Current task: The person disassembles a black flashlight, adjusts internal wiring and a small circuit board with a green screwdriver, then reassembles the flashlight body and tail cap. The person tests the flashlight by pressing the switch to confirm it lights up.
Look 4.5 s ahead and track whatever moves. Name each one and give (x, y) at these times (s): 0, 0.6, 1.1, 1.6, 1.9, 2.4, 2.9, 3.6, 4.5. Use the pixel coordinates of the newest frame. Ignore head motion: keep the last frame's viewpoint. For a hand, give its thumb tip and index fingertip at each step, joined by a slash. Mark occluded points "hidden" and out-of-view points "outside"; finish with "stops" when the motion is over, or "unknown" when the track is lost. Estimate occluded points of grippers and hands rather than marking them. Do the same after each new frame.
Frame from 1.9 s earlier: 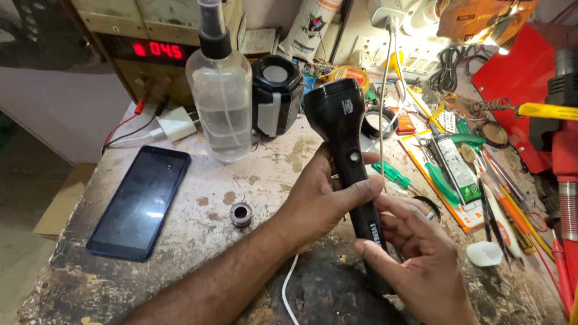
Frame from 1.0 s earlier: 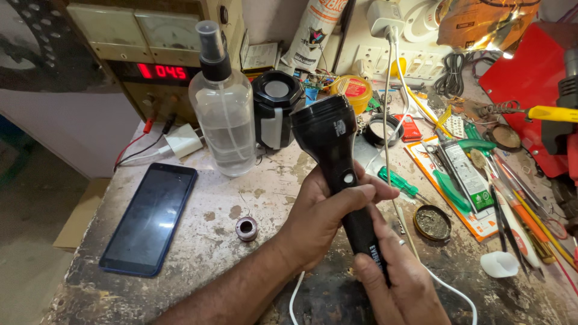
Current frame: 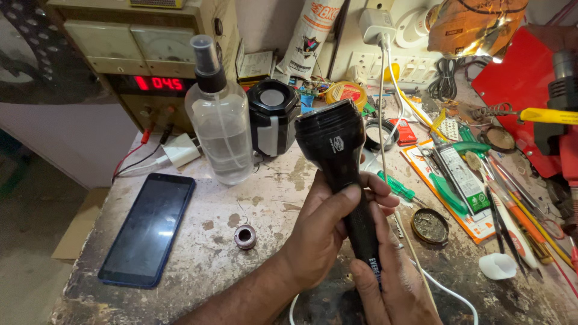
black flashlight: (352, 203) (328, 203) (331, 205) (346, 197) (366, 198) (389, 224) (375, 197) (377, 219) (387, 219)
left hand: (352, 188)/(366, 169) (331, 173)/(349, 163) (325, 164)/(354, 186) (335, 165)/(370, 174) (390, 237)/(395, 181) (405, 291)/(398, 228) (404, 245)/(361, 208) (395, 224)/(394, 214) (406, 257)/(390, 223)
right hand: (358, 262)/(379, 207) (395, 231)/(382, 220) (359, 202)/(356, 166) (392, 174)/(395, 132) (468, 177)/(444, 109) (503, 244)/(456, 157) (428, 180)/(412, 141) (420, 171)/(412, 145) (407, 188)/(385, 173)

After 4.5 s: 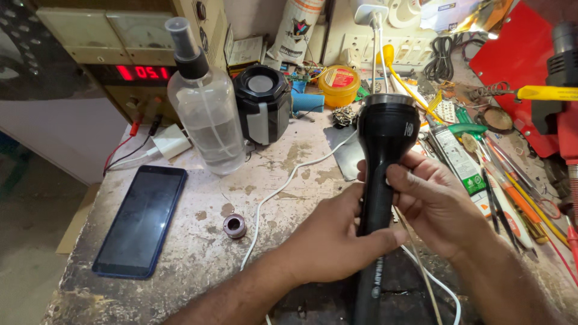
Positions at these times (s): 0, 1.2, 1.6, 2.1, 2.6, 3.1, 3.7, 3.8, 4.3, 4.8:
black flashlight: (377, 203) (392, 198) (389, 199) (389, 198) (372, 182) (357, 174) (364, 158) (358, 153) (355, 150) (351, 147)
left hand: (396, 240)/(382, 207) (346, 153)/(322, 174) (378, 103)/(395, 121) (379, 104)/(400, 121) (354, 88)/(370, 106) (327, 74)/(350, 94) (372, 109)/(370, 142) (366, 103)/(363, 124) (375, 100)/(365, 126) (366, 89)/(363, 118)
right hand: (398, 171)/(376, 157) (386, 172)/(377, 179) (379, 185)/(377, 184) (364, 189)/(372, 193) (363, 203)/(346, 190) (385, 196)/(336, 194) (398, 185)/(356, 203) (393, 201)/(349, 204) (382, 201)/(345, 208) (369, 225)/(339, 206)

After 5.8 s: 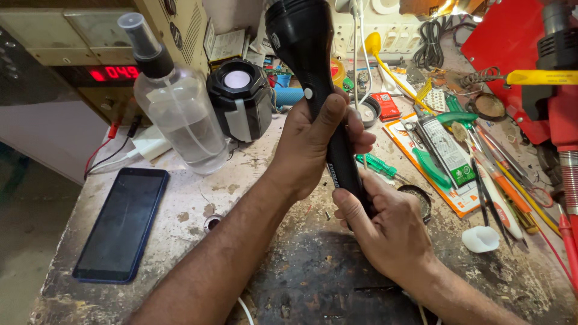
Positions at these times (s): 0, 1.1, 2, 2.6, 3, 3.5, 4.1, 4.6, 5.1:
black flashlight: (329, 122) (332, 120) (349, 133) (321, 121) (322, 116) (327, 121) (326, 121) (338, 130) (344, 132)
left hand: (333, 100)/(346, 106) (297, 91)/(349, 123) (341, 99)/(363, 136) (337, 92)/(338, 119) (349, 98)/(345, 129) (352, 102)/(351, 126) (334, 94)/(337, 112) (344, 105)/(349, 120) (349, 114)/(355, 122)
right hand: (338, 194)/(341, 180) (350, 185)/(327, 174) (359, 176)/(346, 178) (322, 217)/(315, 198) (326, 210)/(343, 218) (363, 185)/(335, 216) (366, 207)/(361, 153) (379, 201)/(366, 154) (378, 197)/(369, 164)

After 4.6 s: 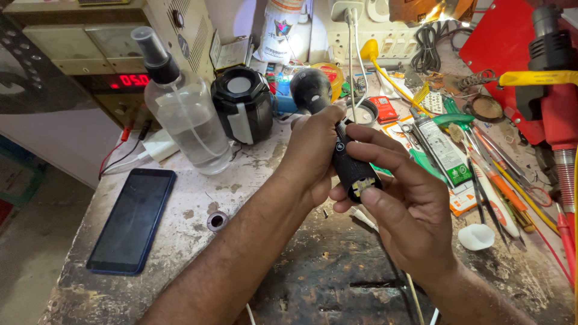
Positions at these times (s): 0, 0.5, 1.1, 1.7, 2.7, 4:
black flashlight: (332, 128) (338, 130) (332, 124) (318, 133) (319, 132) (401, 127)
left hand: (339, 105)/(345, 120) (345, 114)/(351, 122) (350, 115)/(330, 105) (313, 102)/(325, 113) (329, 110)/(331, 116) (402, 167)/(376, 127)
right hand: (369, 193)/(356, 149) (368, 189)/(359, 158) (340, 186)/(325, 172) (320, 205)/(309, 195) (323, 205)/(312, 196) (473, 109)/(418, 39)

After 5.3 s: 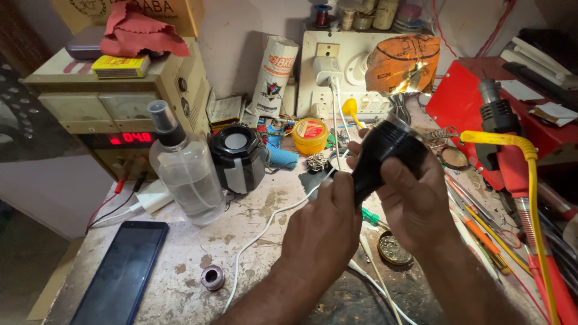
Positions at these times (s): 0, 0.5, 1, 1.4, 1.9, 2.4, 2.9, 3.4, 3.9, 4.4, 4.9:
black flashlight: (366, 179) (365, 191) (370, 206) (355, 185) (349, 173) (355, 177) (352, 176) (353, 191) (323, 198) (327, 209) (298, 200)
left hand: (357, 206)/(343, 190) (381, 218)/(353, 183) (374, 230)/(376, 157) (359, 206)/(346, 142) (351, 201)/(343, 129) (350, 205)/(353, 132) (358, 195)/(354, 132) (366, 207)/(351, 128) (338, 177)/(329, 126) (335, 176)/(356, 161) (293, 153)/(313, 159)
right hand: (387, 165)/(378, 134) (415, 201)/(403, 114) (460, 182)/(439, 126) (407, 171)/(448, 121) (359, 180)/(411, 133) (365, 180)/(411, 141) (370, 177)/(416, 141) (411, 177)/(419, 107) (377, 166)/(407, 120) (366, 163)/(388, 125) (323, 206)/(329, 201)

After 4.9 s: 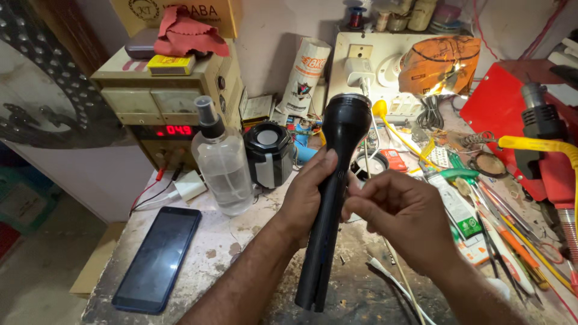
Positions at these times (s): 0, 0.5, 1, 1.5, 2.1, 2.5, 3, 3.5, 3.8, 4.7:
black flashlight: (331, 197) (323, 200) (328, 190) (333, 186) (342, 185) (341, 186) (352, 177) (344, 169) (338, 165) (345, 161)
left hand: (328, 152)/(347, 159) (328, 147)/(338, 167) (341, 155)/(334, 162) (346, 159)/(346, 164) (353, 187)/(364, 201) (355, 183)/(365, 197) (362, 207)/(371, 186) (348, 177)/(360, 170) (341, 180)/(356, 167) (379, 199)/(369, 187)
right hand: (354, 204)/(361, 200) (329, 249)/(345, 200) (331, 262)/(326, 244) (332, 254)/(347, 243) (366, 231)/(370, 210) (369, 227)/(369, 211) (365, 233)/(377, 209) (360, 244)/(366, 216) (363, 240)/(378, 206) (391, 239)/(386, 233)

